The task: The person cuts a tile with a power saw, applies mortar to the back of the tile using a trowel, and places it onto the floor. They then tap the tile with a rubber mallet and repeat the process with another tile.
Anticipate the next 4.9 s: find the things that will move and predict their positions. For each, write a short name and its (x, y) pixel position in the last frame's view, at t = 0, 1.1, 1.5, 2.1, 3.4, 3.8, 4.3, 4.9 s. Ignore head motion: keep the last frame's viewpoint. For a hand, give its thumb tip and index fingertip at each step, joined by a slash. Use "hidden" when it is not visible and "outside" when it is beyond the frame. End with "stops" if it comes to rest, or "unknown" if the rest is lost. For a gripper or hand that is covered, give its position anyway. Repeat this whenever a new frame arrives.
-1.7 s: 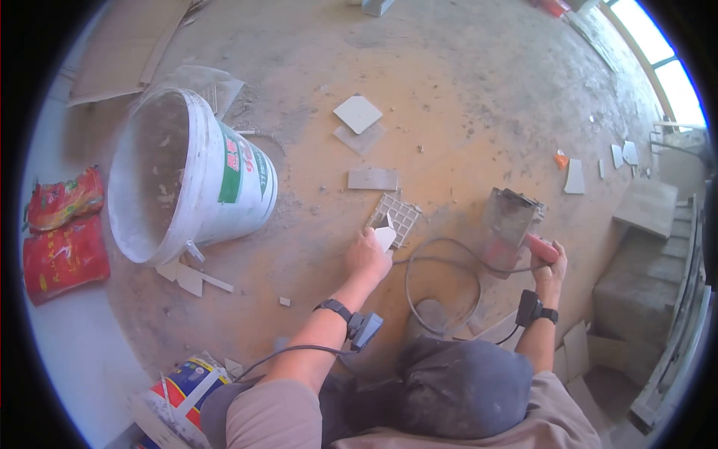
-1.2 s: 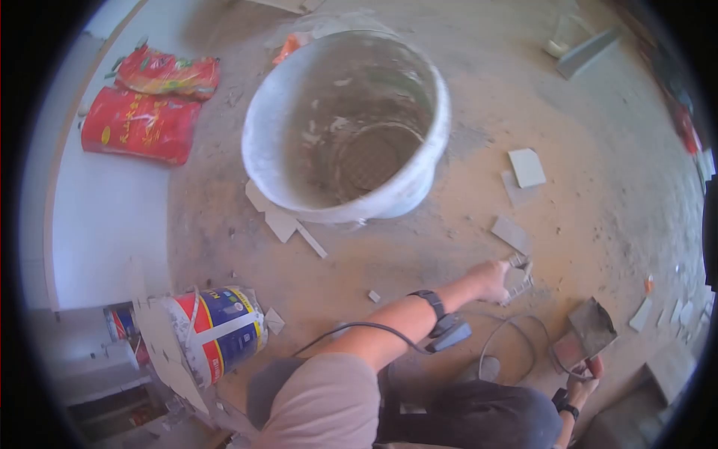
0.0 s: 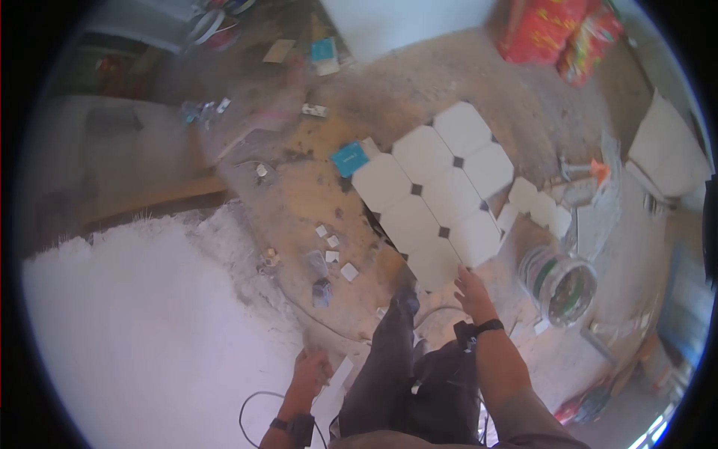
large white tile with black diamonds: (435, 193) (357, 101) (286, 68) (274, 39) outside outside hidden hidden
small cut white tile piece: (315, 361) (161, 232) (138, 111) outside outside stops
left hand: (325, 352)/(322, 350) (148, 218)/(150, 226) (120, 92)/(125, 96) outside outside outside outside unknown
right hand: (464, 266)/(460, 268) (375, 96)/(390, 95) (309, 61)/(311, 62) (263, 45)/(273, 52) outside outside unknown

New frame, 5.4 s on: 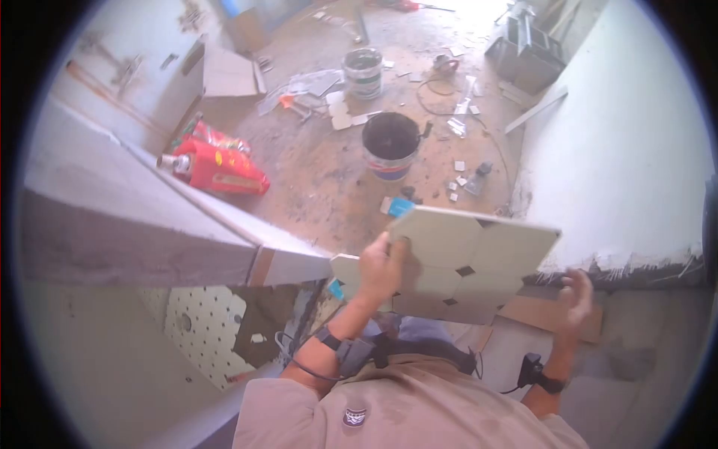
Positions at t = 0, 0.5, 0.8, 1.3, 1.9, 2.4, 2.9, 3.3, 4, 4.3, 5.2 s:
large white tile with black diamonds: (454, 264) (442, 150) (409, 118) (359, 115) (364, 163) (383, 188) (387, 189) (388, 189) (388, 192) (380, 189) (377, 190)
mortar trowel: hidden hidden hidden hidden hidden (388, 133) hidden hidden (383, 162) (377, 150) (375, 148)
left hand: (404, 238)/(403, 238) (388, 118)/(395, 130) (395, 175)/(386, 152) (351, 116)/(348, 123) (381, 168)/(376, 176) (400, 189)/(392, 202) (388, 194)/(385, 209) (384, 192)/(382, 206) (384, 191)/(384, 204) (383, 187)/(384, 199) (375, 213)/(379, 220)
right hand: (567, 285)/(575, 271) (492, 197)/(482, 192) (427, 109)/(420, 117) (376, 49)/(375, 61) (421, 132)/(419, 131) (389, 131)/(392, 132) (401, 149)/(401, 150) (402, 158)/(403, 160) (381, 162)/(386, 163) (381, 152)/(384, 153) (397, 146)/(400, 140)

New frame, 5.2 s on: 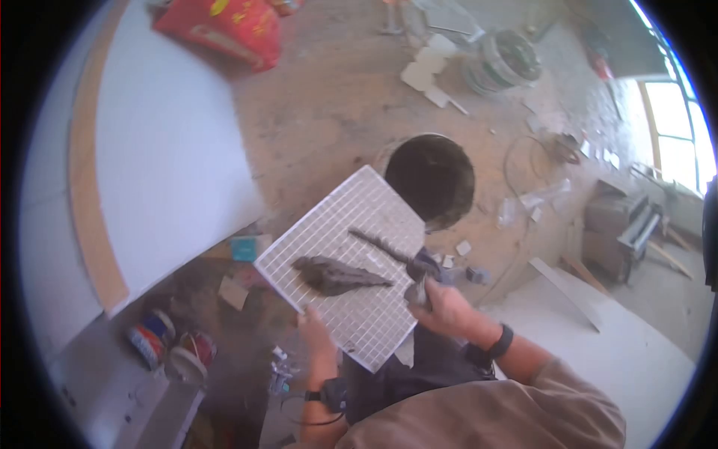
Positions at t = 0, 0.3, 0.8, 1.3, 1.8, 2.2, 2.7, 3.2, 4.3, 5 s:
mortar trowel: (393, 254) (442, 175) (419, 171) (406, 167) (432, 163) (378, 284) (350, 292) (389, 243) (392, 314) (362, 265)
left hand: (310, 305)/(312, 303) (308, 309)/(305, 308) (315, 326)/(312, 325) (316, 314)/(312, 310) (308, 318)/(302, 315) (302, 305)/(312, 300) (294, 300)/(305, 298) stops
right hand: (416, 306)/(430, 293) (448, 197)/(452, 199) (418, 175)/(418, 174) (402, 173)/(403, 176) (430, 193)/(432, 197) (398, 313)/(410, 302) (384, 307)/(399, 295) (415, 273)/(413, 270) (424, 325)/(421, 318) (379, 281)/(392, 267)

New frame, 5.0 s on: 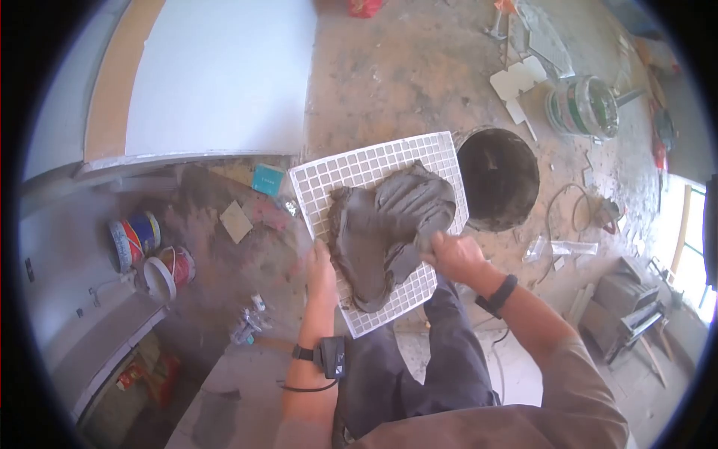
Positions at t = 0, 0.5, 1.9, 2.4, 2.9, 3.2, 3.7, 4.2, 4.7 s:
mortar trowel: (413, 230) (406, 194) (386, 250) (367, 209) (395, 216) (382, 154) (330, 177) (393, 285) (434, 267)
left hand: (318, 241)/(328, 238) (322, 248)/(332, 245) (318, 247)/(332, 248) (323, 251)/(334, 253) (324, 253)/(337, 261) (329, 261)/(343, 270) (329, 261)/(342, 270) (319, 251)/(334, 252) (319, 246)/(329, 242)
right hand: (425, 255)/(443, 245) (418, 224)/(412, 249) (416, 268)/(429, 253) (389, 232)/(387, 256) (424, 249)/(429, 238) (402, 185)/(421, 184) (358, 203)/(375, 201) (419, 300)/(435, 290) (460, 288)/(467, 287)

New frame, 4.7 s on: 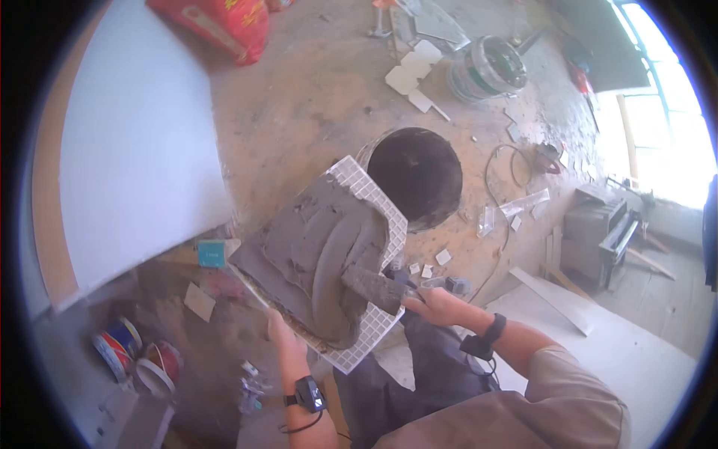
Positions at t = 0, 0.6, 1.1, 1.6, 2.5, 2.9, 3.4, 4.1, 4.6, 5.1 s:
mortar trowel: (378, 290) (395, 174) (394, 164) (424, 168) (377, 197) (388, 171) (363, 206) (409, 265) (412, 198) (335, 258)
left hand: (271, 307)/(279, 299) (270, 319)/(269, 321) (263, 331)/(269, 327) (274, 317)/(279, 313) (272, 308)/(282, 303) stops
right hand: (409, 300)/(417, 295) (392, 168)/(396, 183) (392, 161)/(397, 177) (433, 205)/(438, 202) (396, 225)/(412, 225) (408, 191)/(417, 197) (388, 208)/(406, 210) (438, 280)/(449, 280) (429, 219)/(437, 228) (358, 263)/(375, 256)

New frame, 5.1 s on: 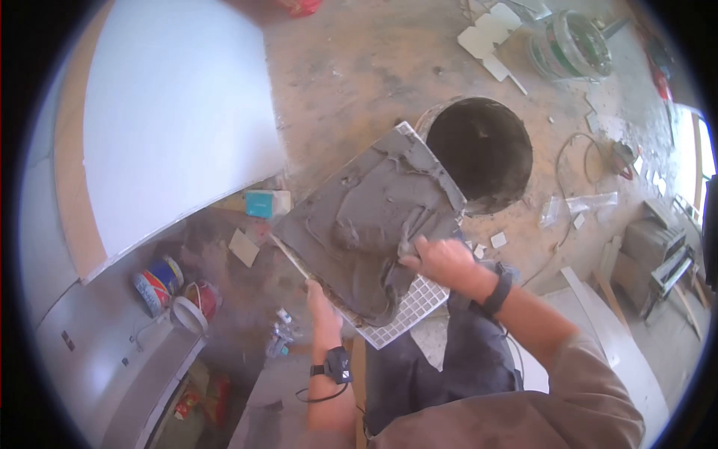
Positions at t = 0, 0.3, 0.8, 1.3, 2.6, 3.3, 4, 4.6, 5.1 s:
mortar trowel: (379, 240) (414, 259) (477, 148) (450, 156) (410, 326) (422, 341) (446, 351) (477, 285) (412, 298)
left hand: (308, 278)/(320, 271) (309, 279)/(322, 272) (302, 284)/(310, 279) (303, 296)/(303, 297) (314, 281)/(328, 278) (320, 286)/(331, 285) (319, 284)/(331, 280) stops
right hand: (402, 251)/(423, 245) (436, 274)/(445, 264) (489, 162)/(493, 166) (450, 154)/(458, 157) (439, 361)/(457, 353) (447, 361)/(458, 361) (464, 374)/(478, 369) (491, 318)/(496, 319) (443, 321)/(440, 340)

